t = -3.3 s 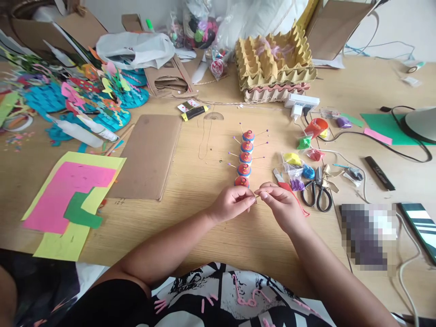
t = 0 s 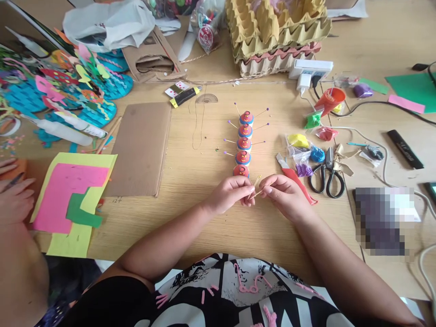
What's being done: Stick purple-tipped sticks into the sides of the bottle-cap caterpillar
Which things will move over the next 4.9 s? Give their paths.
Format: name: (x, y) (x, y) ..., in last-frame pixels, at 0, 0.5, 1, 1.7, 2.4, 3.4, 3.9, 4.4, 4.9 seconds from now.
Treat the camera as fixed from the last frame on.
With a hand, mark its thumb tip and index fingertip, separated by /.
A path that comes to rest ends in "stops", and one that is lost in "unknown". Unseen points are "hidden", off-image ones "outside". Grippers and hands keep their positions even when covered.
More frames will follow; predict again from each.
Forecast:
bunch of thin wooden sticks: (257, 191) (259, 194) (264, 196) (264, 196) (262, 195) stops
left hand: (257, 188)/(252, 196) (260, 191)/(256, 201) (258, 201)/(253, 208) (260, 204)/(259, 208) (255, 202)/(254, 205) (256, 201)/(251, 204) (257, 203)/(252, 203) (255, 202)/(252, 203) (257, 200)/(252, 201)
right hand: (264, 188)/(264, 189) (264, 188)/(264, 189) (270, 186)/(273, 189) (270, 188)/(274, 191) (266, 189)/(270, 189) (266, 189)/(269, 189) (267, 187)/(271, 187) (268, 188)/(272, 188) (267, 187)/(268, 184)

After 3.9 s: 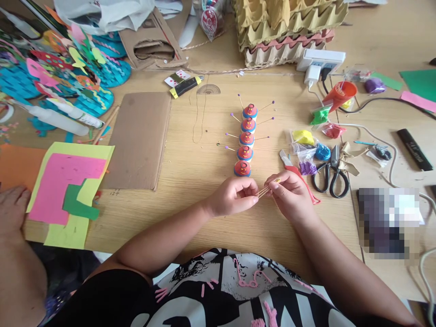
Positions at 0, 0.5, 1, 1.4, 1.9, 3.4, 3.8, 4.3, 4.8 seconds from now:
left hand: (258, 201)/(253, 200) (256, 200)/(253, 200) (258, 197)/(253, 199) (259, 198)/(251, 198) (256, 196)/(252, 197) (260, 197)/(257, 199) (265, 195)/(259, 200) (260, 192)/(256, 198) (257, 194)/(248, 199)

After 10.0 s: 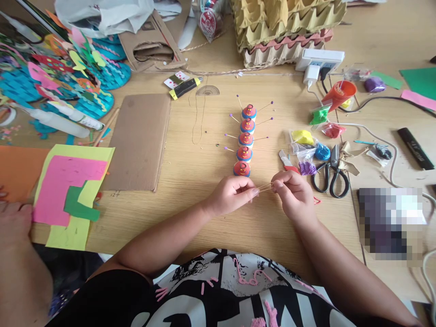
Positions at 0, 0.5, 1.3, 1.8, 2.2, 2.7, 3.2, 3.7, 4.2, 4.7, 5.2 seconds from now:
right hand: (275, 180)/(276, 189) (273, 180)/(270, 185) (274, 180)/(269, 184) (270, 182)/(267, 185) stops

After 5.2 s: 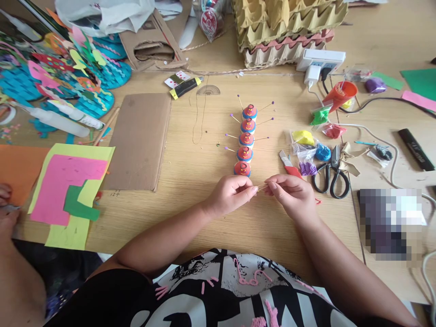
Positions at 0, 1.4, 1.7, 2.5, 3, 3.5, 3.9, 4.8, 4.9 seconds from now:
left hand: (258, 188)/(251, 197) (259, 188)/(252, 198) (258, 186)/(254, 197) (259, 187)/(254, 198) (258, 187)/(254, 198) (259, 188)/(253, 198) (261, 193)/(255, 201) (258, 186)/(262, 193) (260, 188)/(262, 195)
right hand: (269, 183)/(266, 185) (273, 179)/(267, 184) (280, 178)/(268, 179) (270, 183)/(272, 188) (280, 178)/(274, 183) (279, 176)/(273, 178) (275, 186)/(272, 190) (272, 178)/(267, 183) (272, 178)/(267, 183)

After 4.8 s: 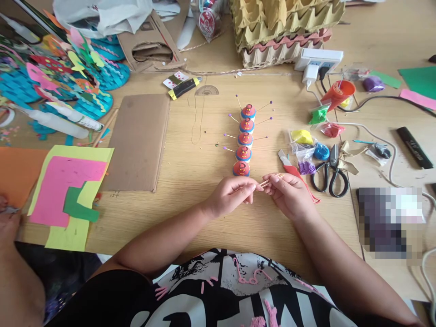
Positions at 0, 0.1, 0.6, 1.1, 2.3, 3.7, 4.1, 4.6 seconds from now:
bunch of thin wooden sticks: (266, 183) (266, 183) (264, 186) (266, 185) (260, 183) (250, 191) (250, 192) (259, 188)
small clear bag of purple clay: (306, 166) (306, 166) (306, 166) (306, 166) (306, 166) (282, 167) (270, 170) (269, 169)
left hand: (256, 185)/(261, 192) (259, 188)/(261, 194) (261, 193)/(256, 199) (259, 197)/(256, 203) (257, 189)/(249, 198) (241, 193)/(235, 196) (243, 192)/(234, 196) (251, 191)/(243, 198)
right hand: (271, 177)/(266, 182) (270, 178)/(266, 182) (267, 181)/(265, 186) (272, 177)/(271, 181) (259, 185)/(260, 189) (276, 173)/(284, 169) (267, 174)/(273, 166) (268, 183)/(264, 185)

